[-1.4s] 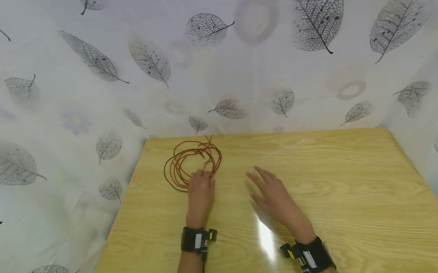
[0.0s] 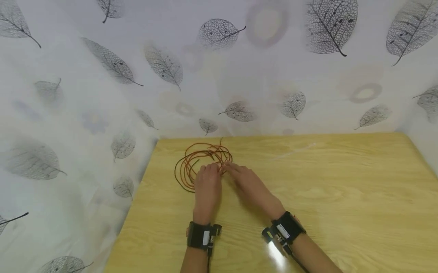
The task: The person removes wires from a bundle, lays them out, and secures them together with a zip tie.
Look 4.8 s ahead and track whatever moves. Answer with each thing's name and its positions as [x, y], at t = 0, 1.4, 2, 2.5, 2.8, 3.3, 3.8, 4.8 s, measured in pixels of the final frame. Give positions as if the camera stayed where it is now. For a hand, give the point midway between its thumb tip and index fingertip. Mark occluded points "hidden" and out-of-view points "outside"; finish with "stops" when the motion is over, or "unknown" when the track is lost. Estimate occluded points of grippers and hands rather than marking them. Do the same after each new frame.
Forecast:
long red wire: [223, 168] [219, 169] [213, 164] [215, 162] [214, 160] [215, 156] [214, 152] [215, 152]
left hand: [218, 173] [201, 180] [177, 173] [159, 174] [148, 174] [140, 174] [124, 177] [140, 178]
right hand: [230, 172] [231, 164] [235, 161] [244, 157] [243, 157] [246, 152] [254, 147] [249, 157]

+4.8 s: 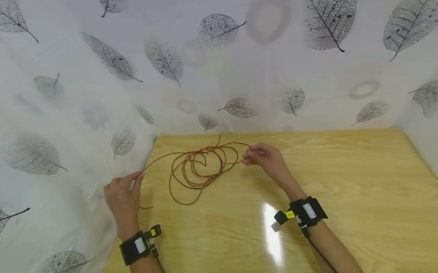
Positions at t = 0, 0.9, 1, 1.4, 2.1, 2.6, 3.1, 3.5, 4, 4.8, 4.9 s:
long red wire: [216, 148] [288, 188] [288, 190] [293, 195] [298, 188] [298, 192] stops
red wire: hidden hidden hidden hidden hidden hidden hidden [189, 191] [203, 172] [263, 156] [269, 154]
left hand: [140, 174] [181, 198] [184, 200] [188, 210] [194, 199] [198, 197] [189, 193] [193, 192] [178, 181] [182, 190] [189, 189]
right hand: [249, 153] [362, 181] [364, 185] [365, 186] [344, 185] [265, 182] [200, 189] [206, 185] [251, 159] [340, 164] [344, 170]

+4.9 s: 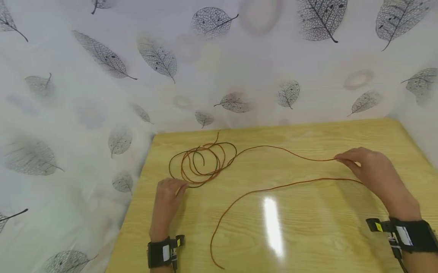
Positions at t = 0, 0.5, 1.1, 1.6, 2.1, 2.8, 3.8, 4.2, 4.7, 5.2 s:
red wire: [264, 146] [276, 159] [288, 171] [291, 184] [286, 179] [287, 176] stops
short red wire: hidden hidden hidden hidden hidden hidden [214, 174] [228, 170] [267, 178] [280, 190]
left hand: [188, 186] [215, 178] [237, 179] [224, 196] [226, 204] [208, 174] [212, 176] [213, 177] [240, 183] [251, 192]
right hand: [339, 162] [337, 171] [351, 166] [350, 181] [335, 187] [263, 175] [220, 175] [249, 168] [302, 175] [308, 186]

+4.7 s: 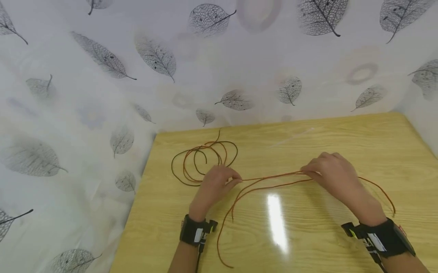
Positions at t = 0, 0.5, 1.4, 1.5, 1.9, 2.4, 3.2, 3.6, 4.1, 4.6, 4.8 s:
short red wire: [268, 177] [285, 187] [275, 198] stops
black wire: [237, 153] [237, 153] [237, 153] [237, 153] [233, 158] [213, 166] [241, 159] [266, 165] [274, 178] stops
left hand: [241, 182] [252, 191] [217, 170] [218, 172] [216, 172] [208, 169] [204, 171] [210, 177] [221, 189] [223, 197] [225, 198]
right hand: [303, 173] [310, 184] [272, 175] [263, 175] [238, 171] [220, 167] [278, 151] [317, 160] [326, 173] [318, 179] [315, 179]

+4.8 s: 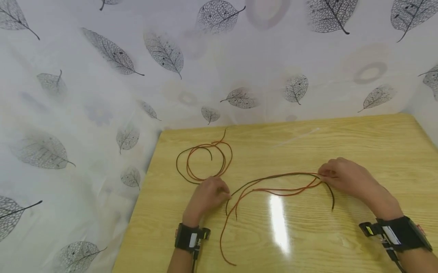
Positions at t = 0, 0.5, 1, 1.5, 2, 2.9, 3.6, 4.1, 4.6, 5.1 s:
red wire: hidden [220, 175] [217, 175] [217, 176] [214, 170] [216, 163] [216, 155] [214, 150] [213, 149] [210, 144]
red wire: hidden hidden hidden hidden hidden [216, 185] [210, 186] [209, 183] [219, 178] [225, 173]
left hand: [230, 196] [220, 182] [215, 178] [214, 179] [210, 172] [197, 172] [174, 171] [164, 171] [155, 170] [141, 169]
right hand: [321, 178] [301, 171] [257, 178] [236, 185] [222, 170] [237, 154] [245, 146] [251, 139] [252, 137] [255, 129]

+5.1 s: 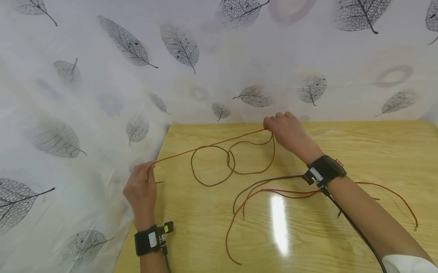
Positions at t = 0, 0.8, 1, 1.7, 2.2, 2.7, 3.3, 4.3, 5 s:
red wire: [222, 142] [229, 138] [231, 134] [238, 142] [287, 167] [298, 180] [299, 181] [309, 180] [309, 180]
left hand: [152, 164] [170, 153] [176, 150] [178, 153] [216, 174] [226, 188] [230, 194] [229, 183] [237, 173]
right hand: [269, 128] [238, 140] [234, 144] [271, 143] [346, 165] [363, 179] [356, 186] unknown

